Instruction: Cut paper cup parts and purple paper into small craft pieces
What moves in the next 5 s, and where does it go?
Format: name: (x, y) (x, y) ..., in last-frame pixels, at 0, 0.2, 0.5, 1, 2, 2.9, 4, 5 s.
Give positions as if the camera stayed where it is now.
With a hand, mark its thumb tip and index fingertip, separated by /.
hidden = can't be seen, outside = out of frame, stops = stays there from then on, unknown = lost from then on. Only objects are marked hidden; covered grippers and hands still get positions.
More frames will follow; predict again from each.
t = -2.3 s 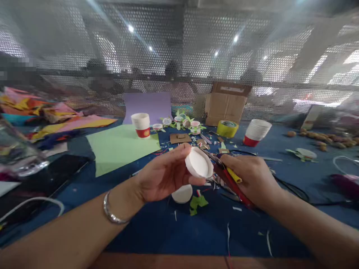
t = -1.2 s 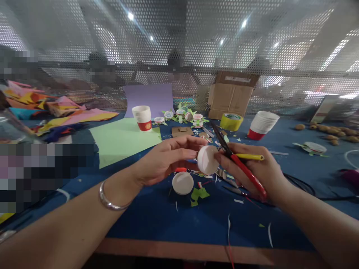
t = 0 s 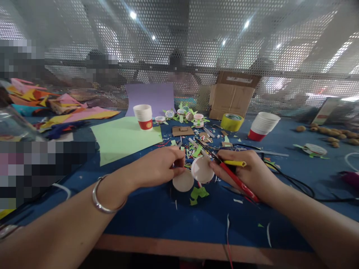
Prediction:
white cut paper cup base: (203, 170) (202, 170) (204, 169) (204, 162) (203, 165) (200, 177) (201, 169) (183, 134)
white cut paper cup base: (183, 179) (190, 170) (193, 168) (197, 163) (201, 167) (198, 179) (199, 171) (183, 137)
large scissors with red and yellow handles: (225, 167) (227, 169) (228, 169) (229, 164) (229, 166) (224, 171) (226, 167) (227, 177)
left hand: (183, 170)/(181, 170) (188, 162)/(185, 162) (201, 152)/(196, 151) (210, 167)/(206, 145) (212, 173)/(208, 152) (207, 174)/(208, 161) (204, 172)/(203, 172) (184, 140)/(182, 140)
right hand: (214, 165)/(230, 173) (214, 166)/(232, 173) (214, 166)/(230, 172) (219, 163)/(231, 171) (212, 166)/(230, 171) (206, 173)/(220, 176) (207, 167)/(216, 166) (212, 187)/(208, 187)

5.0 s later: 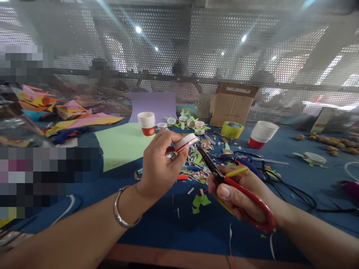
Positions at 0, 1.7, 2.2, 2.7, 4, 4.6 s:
white cut paper cup base: (186, 142) (184, 143) (190, 151) (192, 157) (192, 159) (194, 162)
white cut paper cup base: (187, 145) (185, 146) (191, 154) (191, 159) (193, 161) (195, 164)
large scissors with red and yellow handles: (230, 185) hidden (269, 211) (292, 206) stops
small dark thread snips: (234, 197) (234, 197) (234, 197) (237, 187) (206, 171) (208, 172)
left hand: (188, 148)/(186, 147) (187, 147)/(183, 148) (193, 156)/(192, 152) (195, 159)/(185, 157) (195, 168)/(200, 154) (197, 170)/(204, 158)

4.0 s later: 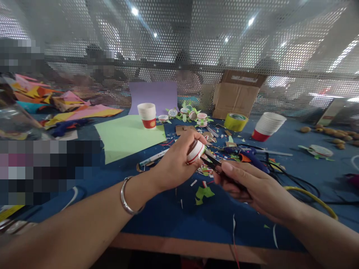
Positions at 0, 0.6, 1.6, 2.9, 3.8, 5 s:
white cut paper cup base: (195, 151) (198, 155) (199, 158) (199, 158) (200, 161) (192, 152)
white cut paper cup base: (196, 153) (199, 156) (200, 159) (200, 160) (200, 162) (194, 153)
left hand: (198, 160)/(204, 145) (201, 163)/(209, 150) (198, 164)/(212, 154) (198, 165)/(212, 155) (192, 156)/(207, 156) (197, 168)/(203, 147)
right hand: (221, 163)/(216, 183) (221, 164)/(223, 184) (222, 167)/(227, 191) (219, 165)/(227, 190) (219, 172)/(230, 194) (216, 166)/(224, 185)

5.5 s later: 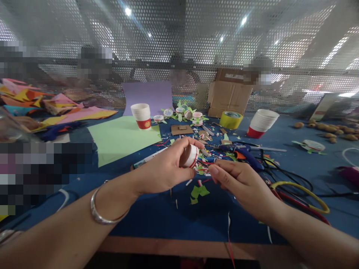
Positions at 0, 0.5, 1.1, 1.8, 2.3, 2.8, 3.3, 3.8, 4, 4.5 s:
white cut paper cup base: (190, 155) (190, 155) (191, 155) (195, 152) (195, 171) (196, 171) (197, 181) (200, 188) (205, 186) (199, 158)
white cut paper cup base: (192, 156) (192, 156) (193, 155) (195, 152) (194, 174) (195, 175) (197, 183) (200, 190) (205, 189) (199, 161)
small dark thread snips: (206, 165) (206, 165) (206, 164) (206, 163) (213, 168) (213, 167) (213, 168) (223, 163) (228, 162) (216, 159)
left hand: (196, 172)/(203, 150) (197, 169)/(202, 147) (199, 167)/(201, 148) (187, 156)/(203, 128) (209, 175)/(196, 193) (204, 173)/(200, 177) (213, 184)/(204, 191) (220, 194)/(205, 191) (222, 195)/(208, 191) (212, 162)/(204, 162)
right hand: (209, 167)/(219, 185) (210, 167)/(220, 185) (209, 166)/(220, 184) (210, 167)/(221, 185) (204, 178)/(211, 171) (208, 174)/(210, 179) (206, 180)/(208, 185) (216, 186)/(221, 189) (220, 182)/(225, 188) (220, 164)/(218, 171)

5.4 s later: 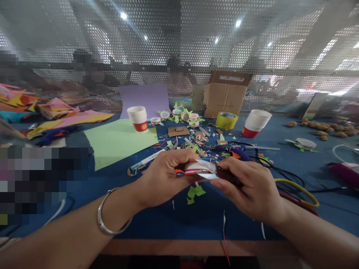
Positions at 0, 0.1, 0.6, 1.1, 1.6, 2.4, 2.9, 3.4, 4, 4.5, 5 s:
white cut paper cup base: (200, 167) (200, 167) (200, 169) (197, 168) (186, 158) (191, 156) (191, 149) (197, 161) (197, 168) stops
white cut paper cup base: (199, 172) (199, 172) (200, 174) (197, 171) (185, 158) (191, 157) (192, 150) (197, 162) (197, 169) stops
small dark thread snips: (218, 174) (218, 174) (219, 174) (217, 166) (214, 155) (213, 157) (213, 157) (215, 155) (214, 159) stops
left hand: (207, 175)/(201, 174) (208, 177)/(203, 174) (210, 178)/(197, 177) (208, 173)/(201, 170) (199, 157)/(197, 153) (191, 142)/(203, 141) (200, 162)/(202, 136) (198, 151)/(208, 149) (200, 152)/(205, 172) (200, 152)/(205, 171) (198, 149)/(211, 170)
right hand: (210, 180)/(218, 177) (211, 181)/(219, 178) (213, 179)/(223, 180) (215, 170)/(224, 172) (215, 162)/(222, 170) (212, 162)/(220, 171) (214, 162)/(221, 172) (215, 161)/(223, 167) (213, 164)/(225, 173) (214, 167)/(227, 177) (213, 165)/(226, 176)

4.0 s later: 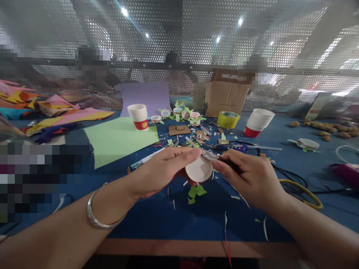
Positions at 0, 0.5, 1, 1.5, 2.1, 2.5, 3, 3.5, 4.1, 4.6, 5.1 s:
white cut paper cup base: (199, 167) (198, 171) (198, 169) (197, 173) (197, 174) (197, 175) (196, 174) (192, 162) (195, 148) (199, 156) (194, 147)
white cut paper cup base: (199, 168) (198, 171) (198, 170) (197, 174) (197, 175) (197, 175) (196, 175) (192, 163) (195, 150) (200, 158) (193, 147)
left hand: (202, 150)/(207, 172) (202, 151)/(207, 171) (200, 148)/(214, 169) (203, 152)/(207, 171) (202, 152)/(209, 171) (202, 152)/(215, 171) (201, 153)/(212, 177) (195, 144)/(207, 159) (197, 152)/(206, 143) (211, 164)/(207, 146) (203, 163)/(196, 137)

